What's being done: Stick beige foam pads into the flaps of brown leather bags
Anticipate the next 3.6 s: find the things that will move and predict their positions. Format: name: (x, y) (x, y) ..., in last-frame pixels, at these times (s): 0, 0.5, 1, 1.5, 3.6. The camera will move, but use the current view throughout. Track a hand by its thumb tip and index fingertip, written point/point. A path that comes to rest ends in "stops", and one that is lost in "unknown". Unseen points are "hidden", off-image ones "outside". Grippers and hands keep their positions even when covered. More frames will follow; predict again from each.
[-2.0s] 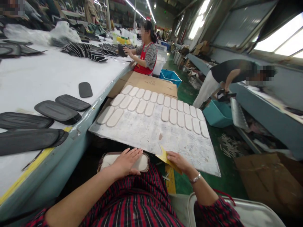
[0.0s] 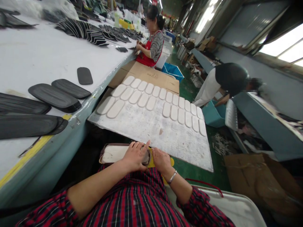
yellow plastic scraper tool: (153, 160) (152, 152) (150, 148) (123, 142) (101, 182)
brown leather bag with beige pad: (123, 155) (123, 154) (129, 155) stops
left hand: (147, 171)/(149, 142) (146, 162)/(148, 137) (89, 148)/(104, 142) (90, 149)/(109, 145) (100, 142)/(113, 146)
right hand: (153, 150)/(153, 154) (153, 143)/(154, 148) (139, 140)/(143, 145) (102, 142)/(111, 142) (96, 172)/(94, 176)

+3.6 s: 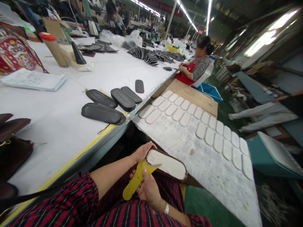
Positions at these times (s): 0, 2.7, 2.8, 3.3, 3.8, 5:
yellow plastic scraper tool: (138, 177) hidden (208, 174) stops
oval brown leather panel: hidden (7, 93) (35, 97) (162, 178) (172, 163) (170, 162)
left hand: (151, 142)/(157, 149) (3, 99)/outside (26, 115)/(16, 107) (149, 168)/(149, 169) (151, 153)/(147, 159) (151, 150)/(146, 156)

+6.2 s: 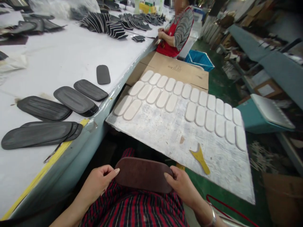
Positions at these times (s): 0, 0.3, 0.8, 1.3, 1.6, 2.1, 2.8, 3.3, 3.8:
left hand: (120, 168)/(113, 179) (119, 170)/(112, 180) (120, 171)/(113, 180) (121, 172)/(112, 180) (135, 181)/(140, 171) (163, 197)/(171, 192) (149, 196)/(157, 186) (127, 182)/(122, 164) (114, 180)/(116, 164)
right hand: (165, 173)/(169, 180) (165, 173)/(170, 180) (166, 173)/(169, 179) (166, 174)/(169, 179) (169, 175)/(175, 181) (177, 178)/(178, 188) (177, 172)/(177, 163) (163, 188)/(166, 169) (117, 199)/(119, 169)

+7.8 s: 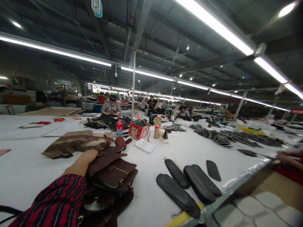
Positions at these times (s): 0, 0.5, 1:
brown leather bag with tan lining: hidden (113, 147) outside

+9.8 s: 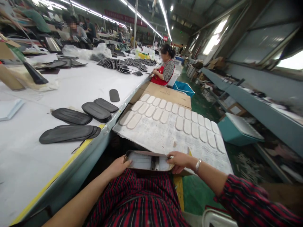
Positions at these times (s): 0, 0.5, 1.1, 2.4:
left hand: (131, 160)/(131, 156) (136, 149)/(138, 152) (131, 151)/(132, 153) (131, 153)/(129, 156)
right hand: (165, 163)/(164, 163) (159, 153)/(159, 156) (159, 153)/(160, 156) (165, 161)/(168, 164)

